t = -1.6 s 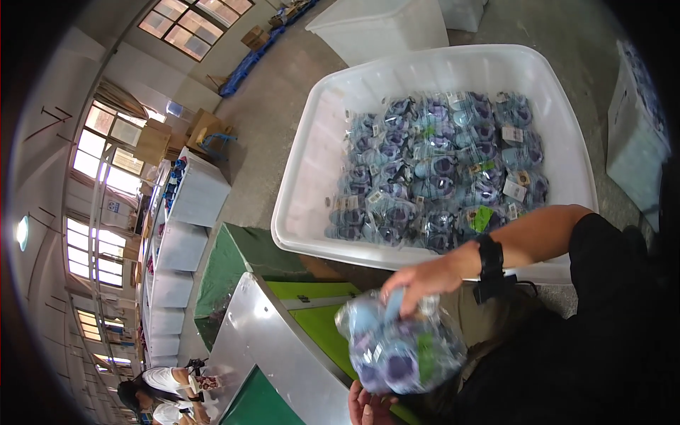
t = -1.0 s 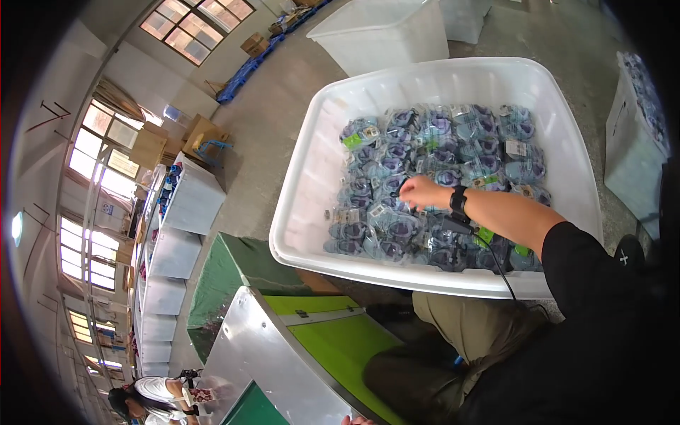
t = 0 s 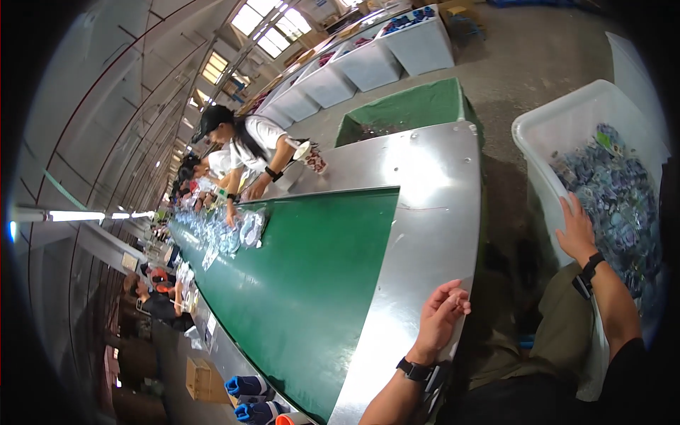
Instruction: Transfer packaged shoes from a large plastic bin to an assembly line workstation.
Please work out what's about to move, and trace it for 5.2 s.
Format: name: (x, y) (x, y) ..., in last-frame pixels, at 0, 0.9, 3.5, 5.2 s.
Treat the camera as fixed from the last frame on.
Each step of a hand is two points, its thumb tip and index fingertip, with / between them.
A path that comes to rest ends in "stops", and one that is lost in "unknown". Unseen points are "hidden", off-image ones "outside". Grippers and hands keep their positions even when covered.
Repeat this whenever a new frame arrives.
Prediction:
left hand: (454, 296)/(459, 282) (468, 295)/(474, 281) unknown

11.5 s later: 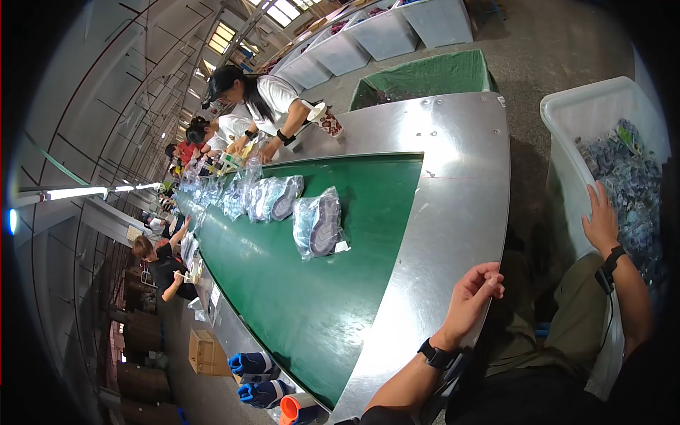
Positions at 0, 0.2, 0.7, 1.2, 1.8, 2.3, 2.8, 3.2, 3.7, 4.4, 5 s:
bagged blue and purple shoes: (318, 224) (318, 224) (318, 224) (318, 224) (318, 224) (318, 224) (318, 224) (318, 224) (334, 238) (387, 268) (403, 267)

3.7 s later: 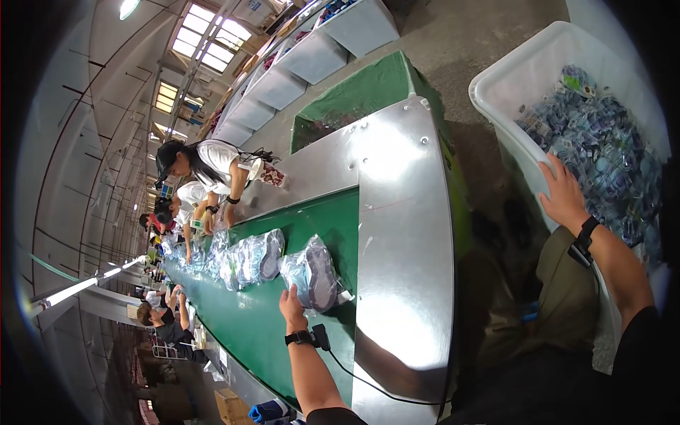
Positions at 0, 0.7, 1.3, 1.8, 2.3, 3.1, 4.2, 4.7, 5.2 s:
bagged blue and purple shoes: (312, 276) (359, 298) (372, 294) (373, 266) (380, 194) (410, 176) hidden hidden hidden
half-full white bin of shoes: (584, 149) (584, 149) (584, 149) (584, 149) (584, 149) (584, 149) (643, 137) (638, 142) (645, 147)
left hand: (292, 285)/(291, 286) (349, 321)/(324, 312) (367, 310)/(336, 304) (356, 287)/(338, 279) (379, 230)/(353, 223) (452, 238)/(454, 230) (479, 83)/(475, 85) (499, 67)/(488, 76) (537, 61)/(522, 76)
right hand: (547, 195)/(544, 163) (550, 192)/(547, 161) (548, 193)/(547, 163) (549, 192)/(548, 162) (544, 196)/(545, 165) (557, 224)/(561, 181) (578, 261)/(579, 265) (572, 299)/(568, 320) (576, 305)/(556, 307)

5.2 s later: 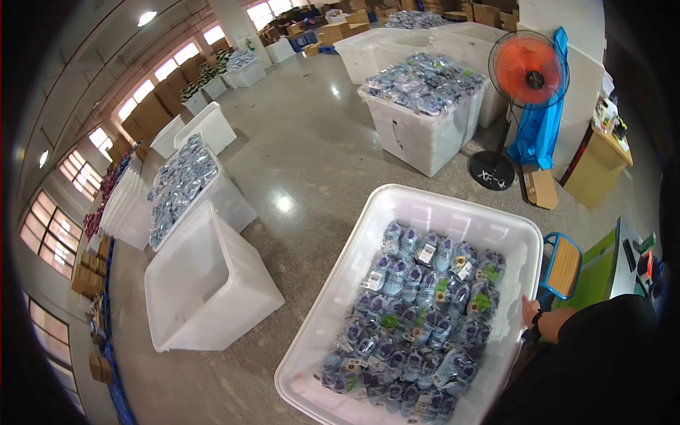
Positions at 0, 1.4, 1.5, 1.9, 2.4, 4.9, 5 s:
half-full white bin of shoes: (414, 313) (448, 343) (452, 340) (468, 328) (470, 326) (326, 330) (326, 330)
left hand: outside (341, 414)/(353, 407) (338, 416)/(351, 410) outside/(352, 421) outside outside (195, 419)/(199, 420)
right hand: (525, 297)/(530, 306) (517, 307)/(523, 314) (515, 308)/(521, 315) (516, 297)/(520, 304) (511, 304)/(514, 307) (296, 324)/(300, 330) (286, 316)/(290, 322)

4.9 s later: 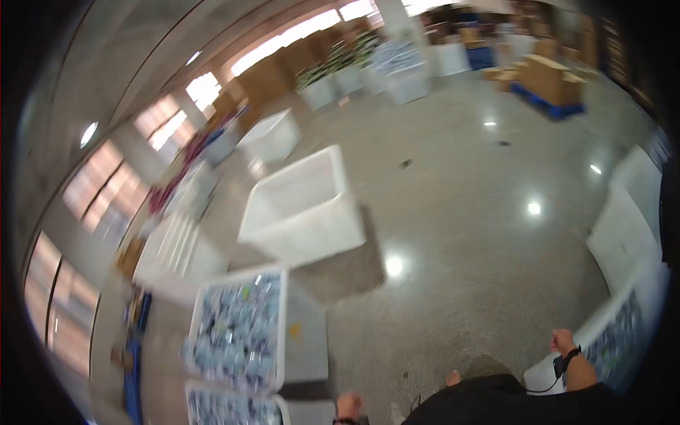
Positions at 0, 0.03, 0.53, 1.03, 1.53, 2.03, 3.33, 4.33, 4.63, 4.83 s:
full white bin of shoes: (250, 329) (250, 329) (250, 329) (250, 329) (250, 329) (253, 332) (260, 316) (251, 314) (252, 316) (248, 319)
left hand: (360, 398)/(361, 400) (358, 386)/(362, 389) (353, 399)/(358, 399) (325, 389)/(329, 389) (317, 374)/(317, 379) (304, 367)/(309, 370) (307, 369)/(313, 371) (308, 346)/(312, 346) (333, 329)/(335, 328) (337, 324)/(340, 324)
right hand: (556, 336)/(555, 343) (555, 326)/(554, 333) (482, 245)/(484, 249) (375, 235)/(380, 238) (318, 264)/(324, 262) (311, 266)/(313, 265) (288, 266)/(290, 267) (291, 270)/(294, 272) (291, 272)/(295, 274) (293, 272)/(306, 272)

